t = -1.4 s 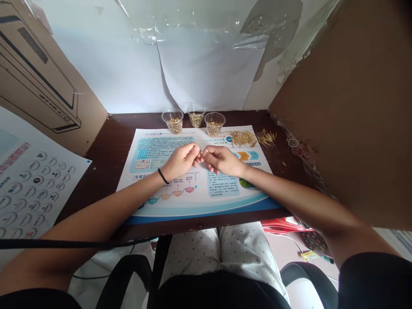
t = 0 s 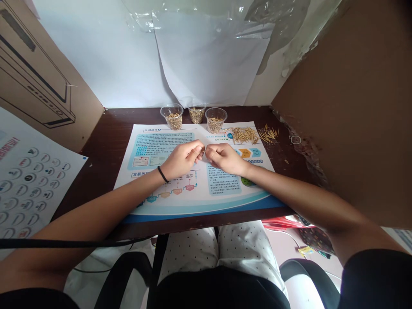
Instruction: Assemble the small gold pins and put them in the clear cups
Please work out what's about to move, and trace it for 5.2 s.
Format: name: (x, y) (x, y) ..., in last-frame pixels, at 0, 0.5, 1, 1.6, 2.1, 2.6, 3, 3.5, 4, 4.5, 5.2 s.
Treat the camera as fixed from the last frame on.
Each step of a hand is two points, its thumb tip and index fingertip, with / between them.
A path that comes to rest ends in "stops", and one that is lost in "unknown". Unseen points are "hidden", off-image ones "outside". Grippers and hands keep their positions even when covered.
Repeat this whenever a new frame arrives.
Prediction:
left hand: (203, 146)/(200, 157) (200, 149)/(198, 159) (198, 150)/(198, 159) (200, 148)/(198, 159) (201, 154)/(207, 143) (202, 152)/(204, 142) (204, 155)/(206, 149) (205, 158)/(207, 131) (206, 158)/(207, 129) (204, 158)/(207, 130) (203, 156)/(207, 139)
right hand: (204, 152)/(215, 161) (203, 154)/(214, 161) (202, 152)/(210, 161) (204, 147)/(209, 159) (203, 147)/(214, 159) (202, 149)/(206, 152) (204, 154)/(211, 158) (202, 153)/(206, 153) (199, 157)/(208, 154) stops

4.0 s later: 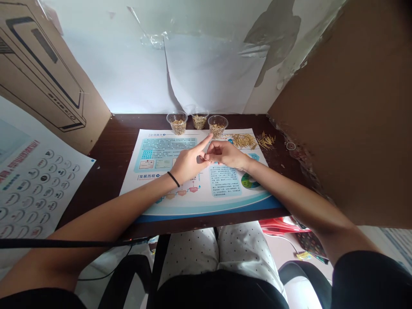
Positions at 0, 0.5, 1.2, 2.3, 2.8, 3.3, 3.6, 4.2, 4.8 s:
small gold pin: (207, 159) (208, 159) (208, 158) (206, 150) (196, 145) stops
small gold pin tip: hidden hidden hidden hidden hidden (173, 119) (170, 107) (213, 142) (209, 151)
left hand: (209, 162)/(211, 135) (207, 161)/(210, 135) (206, 160)/(210, 144) (205, 150)/(203, 152) (200, 147)/(195, 151) (200, 147)/(198, 150) (201, 147)/(199, 152) (201, 148)/(204, 149) (202, 148)/(200, 158)
right hand: (203, 160)/(211, 157) (203, 161)/(212, 159) (205, 158)/(213, 157) (208, 150)/(211, 156) (180, 115)/(178, 120) (179, 124)/(176, 124) (177, 112)/(173, 116) (211, 140)/(214, 144) (207, 148)/(210, 154)

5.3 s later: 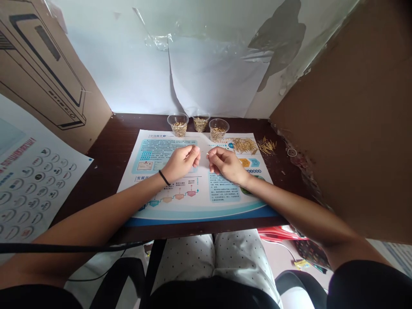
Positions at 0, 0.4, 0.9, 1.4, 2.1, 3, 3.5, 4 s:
small gold pin: (196, 148) (203, 153) (205, 155) stops
left hand: (200, 148)/(198, 162) (203, 154)/(201, 160) (204, 156)/(203, 162) (202, 158)/(201, 166) (202, 159)/(202, 167) (205, 156)/(206, 162) (203, 154)/(202, 164) (202, 156)/(201, 164)
right hand: (208, 153)/(209, 161) (212, 152)/(214, 163) (211, 154)/(214, 164) (209, 158)/(215, 167) (209, 162)/(218, 169) (209, 155)/(211, 159) (210, 150)/(213, 158) (209, 156)/(212, 163)

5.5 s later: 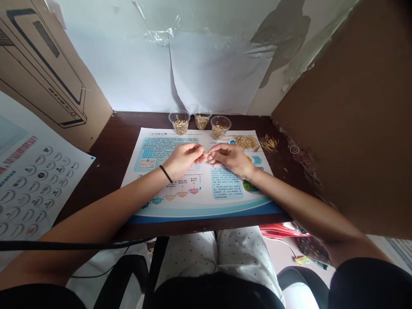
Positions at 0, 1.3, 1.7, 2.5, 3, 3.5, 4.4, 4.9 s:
small gold pin: (207, 154) (207, 152) (208, 151) (210, 149) (213, 149) (240, 140) hidden hidden
left hand: (203, 150)/(204, 153) (203, 150)/(203, 158) (205, 148)/(203, 158) (207, 147)/(210, 154) (210, 149)/(213, 156) (209, 146)/(212, 161) (210, 150)/(213, 162) (202, 114)/(206, 120)
right hand: (209, 153)/(210, 154) (210, 150)/(213, 156) (210, 149)/(213, 155) (213, 146)/(215, 151) (214, 144)/(215, 150) (239, 140)/(245, 147) (220, 132)/(218, 130) (219, 120)/(218, 125)

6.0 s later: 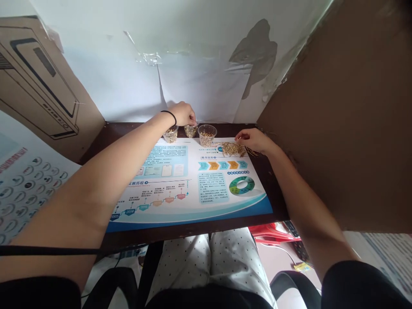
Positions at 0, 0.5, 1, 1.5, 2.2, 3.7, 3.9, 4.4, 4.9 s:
small gold pin sleeve: hidden (196, 121) (192, 119) (190, 143) (190, 149) (197, 155) stops
small gold pin part: hidden hidden hidden (206, 129) (197, 156) stops
left hand: (196, 125)/(194, 124) (197, 122)/(189, 126) (193, 115)/(192, 128) (190, 140)/(191, 149) (191, 145)/(189, 161) (197, 154)/(195, 164) stops
right hand: (236, 143)/(235, 142) (211, 133)/(207, 135) (207, 133)/(205, 133) (209, 130)/(207, 130) (197, 156)/(198, 156) (200, 156)/(206, 166) (199, 156)/(206, 166) (199, 158)/(208, 166) (199, 157)/(204, 167)

